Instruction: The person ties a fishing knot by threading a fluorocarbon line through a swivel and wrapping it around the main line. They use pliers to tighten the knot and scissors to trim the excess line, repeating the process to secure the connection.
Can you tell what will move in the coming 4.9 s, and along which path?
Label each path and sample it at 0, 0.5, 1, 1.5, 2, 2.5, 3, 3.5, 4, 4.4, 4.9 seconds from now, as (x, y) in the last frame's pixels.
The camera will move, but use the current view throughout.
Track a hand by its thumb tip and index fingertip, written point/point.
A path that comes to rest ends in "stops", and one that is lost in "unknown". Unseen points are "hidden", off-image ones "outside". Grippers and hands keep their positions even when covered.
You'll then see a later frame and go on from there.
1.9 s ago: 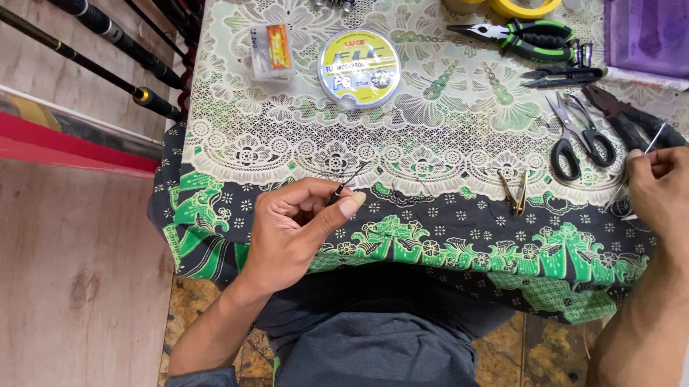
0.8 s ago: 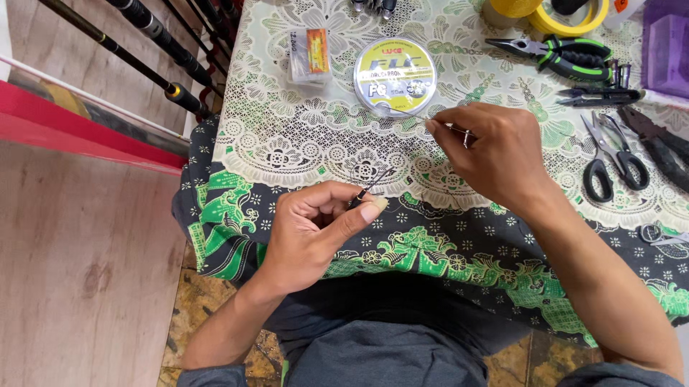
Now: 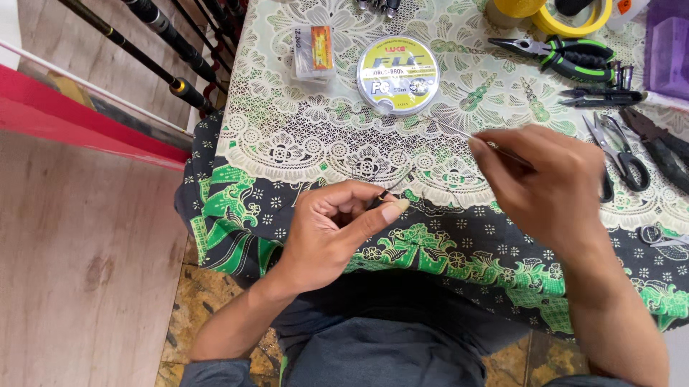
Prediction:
thin black fishing rod: (377, 201) (416, 210) (419, 212) (419, 212) (421, 212) (413, 210) (426, 215) (432, 213) (446, 212) stops
thin silver stick: (501, 152) (486, 250) (470, 240) (477, 239) (477, 242) (679, 186) (676, 177) (680, 184) stops
gold nail clipper: (548, 215) (548, 215) (548, 215) (548, 215) (548, 215) (548, 215) (548, 215) (548, 215) (541, 205) (560, 199) (567, 200)
left hand: (399, 212)/(395, 208) (434, 221)/(426, 218) (437, 219)/(431, 214) (437, 219)/(434, 214) (437, 221)/(431, 212) (434, 218)/(424, 216) (447, 224)/(440, 219) (456, 223)/(448, 218) (469, 222)/(460, 217) (471, 222)/(460, 215) (472, 220)/(463, 210)
right hand: (471, 142)/(473, 141) (505, 260)/(519, 256) (486, 251)/(498, 245) (497, 246)/(507, 246) (492, 250)/(504, 248) (673, 205)/(673, 216) (667, 174)/(661, 195) (612, 190)/(622, 198) (531, 209)/(549, 214) (557, 204)/(560, 219) (560, 203)/(562, 220)

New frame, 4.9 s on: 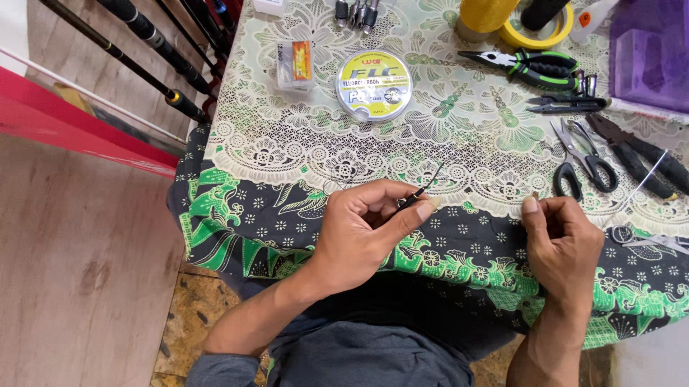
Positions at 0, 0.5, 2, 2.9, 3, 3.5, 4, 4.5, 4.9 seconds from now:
thin black fishing rod: (410, 200) (422, 186) (419, 209) (419, 213) stops
gold nail clipper: (535, 199) (534, 197) (498, 225) (462, 230) (462, 230) (462, 231) (470, 227) (525, 217) (523, 218)
left hand: (429, 209)/(423, 202) (417, 200)/(424, 184) (441, 222)/(441, 220) (439, 233)/(442, 228) (440, 233)/(444, 228) (442, 233)/(443, 233) (443, 234)/(448, 227) stops
right hand: (528, 202)/(531, 218) (527, 202)/(531, 218) (505, 246)/(577, 204) (454, 260)/(506, 240) (454, 260)/(507, 243) (458, 258)/(499, 239) (465, 254)/(519, 238) (513, 202)/(532, 197) (481, 245)/(475, 205)

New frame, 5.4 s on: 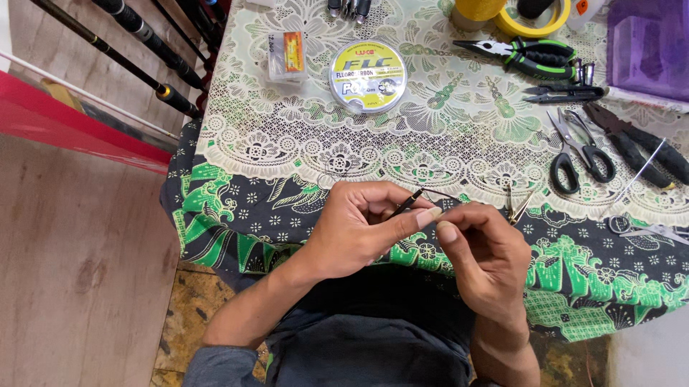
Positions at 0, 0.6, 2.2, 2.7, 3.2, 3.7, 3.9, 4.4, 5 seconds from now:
thin black fishing rod: (406, 204) (414, 200) (439, 186) (458, 191) (463, 183) (432, 197) (422, 203) (429, 200) (430, 203)
left hand: (429, 218)/(431, 215) (439, 217)/(439, 168) (355, 270)/(360, 232) (355, 286)/(360, 255) (361, 277)/(367, 244) (392, 242)/(392, 202) (400, 235)/(406, 203) (401, 233)/(412, 207) (400, 231)/(416, 207)
right hand: (445, 227)/(444, 225) (447, 229)/(447, 236) (615, 42)/(591, 95) unknown

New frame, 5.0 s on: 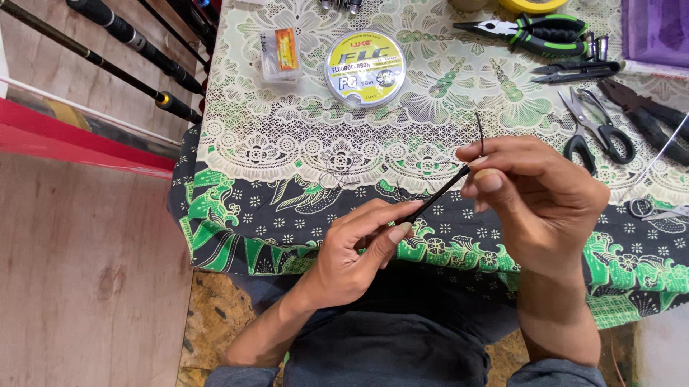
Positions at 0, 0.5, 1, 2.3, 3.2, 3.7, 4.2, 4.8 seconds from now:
thin black fishing rod: (433, 199) (417, 208) (410, 212) (414, 197) (412, 209) (408, 207) (400, 206) (393, 214)
left hand: (403, 230)/(419, 204) (411, 232)/(410, 189) (411, 225)/(404, 179) (408, 213)/(408, 192) (408, 225)/(412, 200) (406, 222)/(408, 199) (408, 218)/(403, 191) (406, 213)/(406, 192)
right hand: (486, 175)/(477, 169) (461, 187)/(457, 184) (436, 206)/(436, 202) (435, 214)/(436, 219) (441, 213)/(443, 216) (417, 219)/(418, 219) (412, 218)/(410, 216) (425, 211)/(419, 206)

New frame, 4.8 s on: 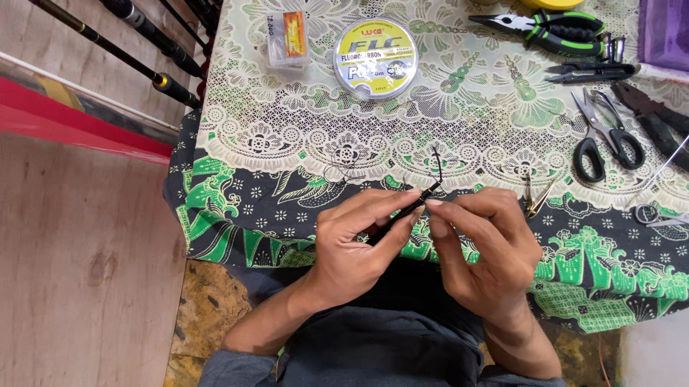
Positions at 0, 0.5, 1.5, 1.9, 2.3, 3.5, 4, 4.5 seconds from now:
thin black fishing rod: (404, 213) (401, 207) (379, 181) (369, 181) (358, 182) (338, 179) (362, 176) (391, 183)
thin silver stick: (664, 166) (664, 166) (677, 153) (665, 132) (500, 103) (409, 88) (477, 104) (475, 212)
left hand: (417, 212)/(419, 191) (415, 211)/(417, 190) (385, 195)/(379, 173) (376, 194)/(372, 170) (365, 193)/(361, 172) (347, 191)/(338, 165) (370, 188)/(365, 164) (402, 191)/(400, 165)
right hand: (437, 211)/(432, 205) (465, 205)/(466, 190) (665, 154)/(672, 176) (651, 138)/(650, 151) (476, 102)/(480, 103) (413, 91)/(418, 94) (453, 107)/(459, 108) (491, 220)/(502, 217)

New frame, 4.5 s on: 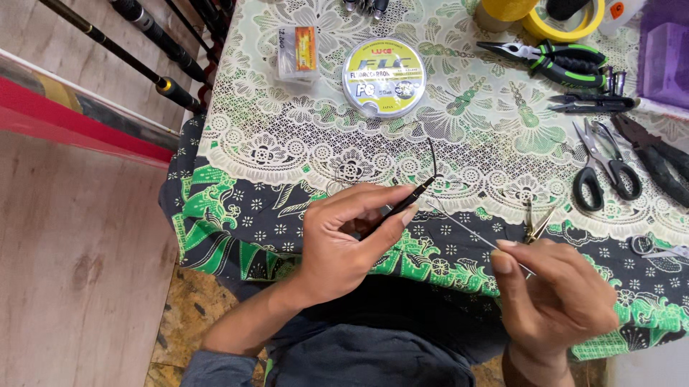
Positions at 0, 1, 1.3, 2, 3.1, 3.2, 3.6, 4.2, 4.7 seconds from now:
thin black fishing rod: (401, 206) (405, 207) (405, 205) (416, 197) (448, 191) (438, 191) (427, 194) stops
thin silver stick: (482, 240) (484, 242) (555, 219) (663, 183) (669, 185) (669, 185) (669, 185) hidden hidden
gold nail clipper: (534, 226) (534, 226) (534, 226) (534, 226) (537, 214) (540, 216) (553, 200) (513, 151) (473, 166)
left hand: (412, 215)/(411, 189) (416, 217)/(416, 191) (414, 217)/(413, 189) (421, 213)/(420, 185) (454, 208)/(457, 178) (446, 207)/(449, 177) (436, 210)/(435, 167) (440, 211)/(445, 176) (439, 209)/(441, 172)
right hand: (497, 248)/(508, 245) (500, 251)/(513, 249) (590, 227)/(601, 234) (653, 187)/(648, 202) (519, 218)/(539, 212) (519, 220)/(544, 214) (544, 221)/(548, 219) (495, 187)/(526, 106) (487, 200)/(467, 140)

